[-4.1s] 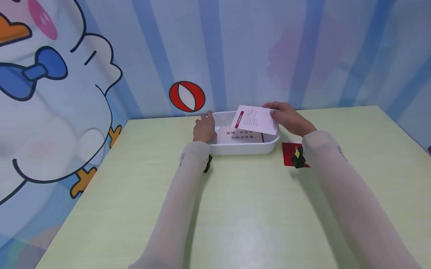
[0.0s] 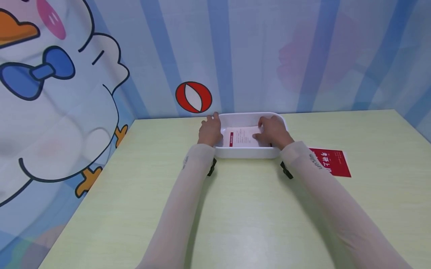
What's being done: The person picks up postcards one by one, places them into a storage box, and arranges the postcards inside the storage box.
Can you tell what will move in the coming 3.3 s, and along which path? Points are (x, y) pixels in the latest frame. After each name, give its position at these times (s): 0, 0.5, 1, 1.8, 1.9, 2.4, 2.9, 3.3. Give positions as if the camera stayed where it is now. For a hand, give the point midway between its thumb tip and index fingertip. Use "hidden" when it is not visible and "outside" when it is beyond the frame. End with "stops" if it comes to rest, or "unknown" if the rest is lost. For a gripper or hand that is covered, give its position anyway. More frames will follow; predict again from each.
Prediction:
right hand: (253, 133) (253, 134) (253, 134) (254, 120) (255, 119) (264, 115) (279, 115) unknown

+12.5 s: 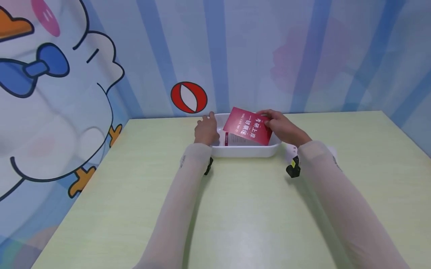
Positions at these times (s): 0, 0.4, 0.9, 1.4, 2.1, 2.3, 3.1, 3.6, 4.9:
red postcard with white lettering: (249, 126) (247, 127) (248, 135) (245, 134) (241, 133) (241, 133) (241, 135) stops
right hand: (257, 120) (255, 120) (254, 120) (252, 122) (248, 126) (248, 126) (248, 130) (248, 134) (249, 139)

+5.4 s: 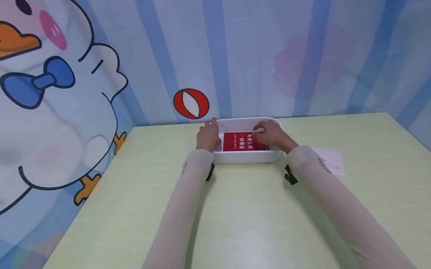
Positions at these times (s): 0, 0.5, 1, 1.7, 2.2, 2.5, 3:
right hand: (250, 133) (253, 124) (256, 121) (263, 116) (279, 116) (287, 119) (290, 129)

